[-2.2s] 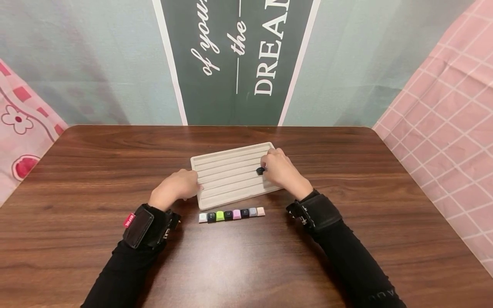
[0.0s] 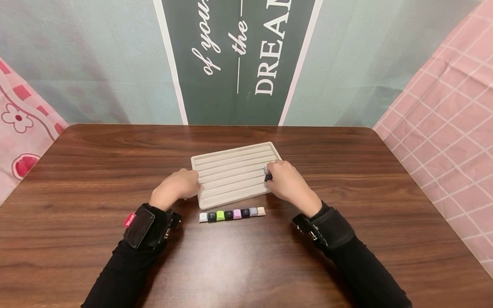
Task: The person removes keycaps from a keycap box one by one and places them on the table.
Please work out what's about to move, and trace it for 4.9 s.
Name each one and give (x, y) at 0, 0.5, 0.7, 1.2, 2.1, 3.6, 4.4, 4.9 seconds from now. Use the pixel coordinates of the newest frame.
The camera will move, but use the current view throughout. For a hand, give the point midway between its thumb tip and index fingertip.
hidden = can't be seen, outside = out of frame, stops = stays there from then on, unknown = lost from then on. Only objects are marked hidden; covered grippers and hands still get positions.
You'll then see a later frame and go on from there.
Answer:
black keycap: (268, 177) (269, 187) (271, 192) (272, 202) (270, 208) stops
right hand: (277, 182) (280, 191) (280, 196) (284, 205) (282, 212) stops

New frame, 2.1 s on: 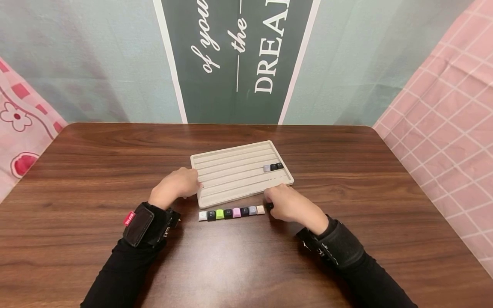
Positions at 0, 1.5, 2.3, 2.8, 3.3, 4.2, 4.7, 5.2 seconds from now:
right hand: (281, 210) (277, 212) (277, 212) (279, 212) (284, 211) (288, 197) (290, 189) (288, 179)

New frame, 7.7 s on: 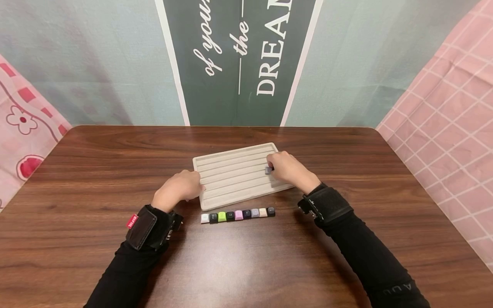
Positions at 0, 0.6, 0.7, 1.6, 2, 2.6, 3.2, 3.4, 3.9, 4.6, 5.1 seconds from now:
lavender-gray keycap: (268, 171) (267, 171) (267, 171) (268, 171) (268, 172) (268, 171) (274, 171) (276, 174) (277, 184) (280, 195) (280, 202)
right hand: (278, 170) (276, 171) (276, 172) (275, 171) (275, 171) (274, 171) (281, 171) (284, 174) (287, 182) (290, 196) (290, 203)

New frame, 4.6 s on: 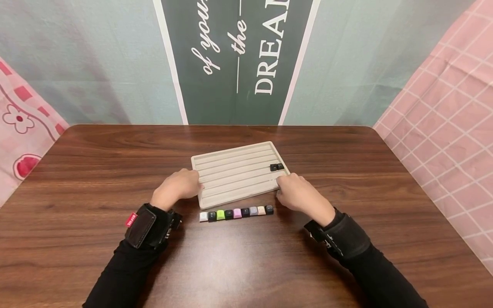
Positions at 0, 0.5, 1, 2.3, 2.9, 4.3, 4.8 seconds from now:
lavender-gray keycap: (278, 193) (278, 200) (278, 205) stops
right hand: (288, 194) (288, 201) (287, 206) (285, 212) (284, 213) (285, 195) (286, 186)

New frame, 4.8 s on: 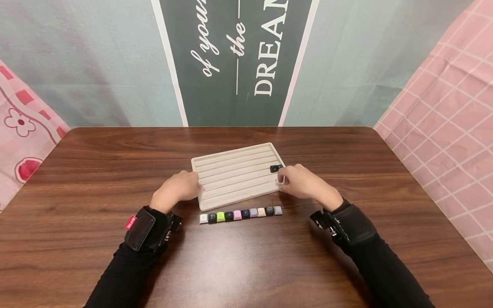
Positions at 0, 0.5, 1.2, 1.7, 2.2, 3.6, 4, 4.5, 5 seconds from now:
right hand: (287, 187) (285, 177) (284, 169) (282, 168) (282, 168) (279, 170) (281, 169) (287, 171) (291, 177)

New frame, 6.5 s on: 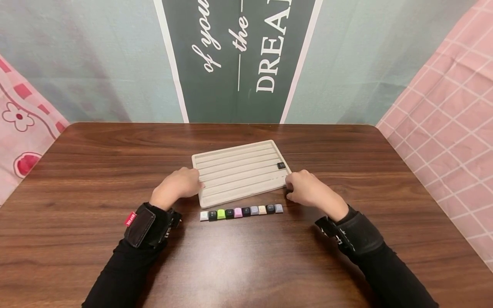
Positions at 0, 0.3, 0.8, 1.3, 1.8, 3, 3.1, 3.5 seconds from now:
black keycap: (288, 191) (287, 196) (288, 200) (288, 203) (286, 204) stops
right hand: (297, 196) (296, 200) (295, 205) (296, 205) (295, 205) (297, 208) stops

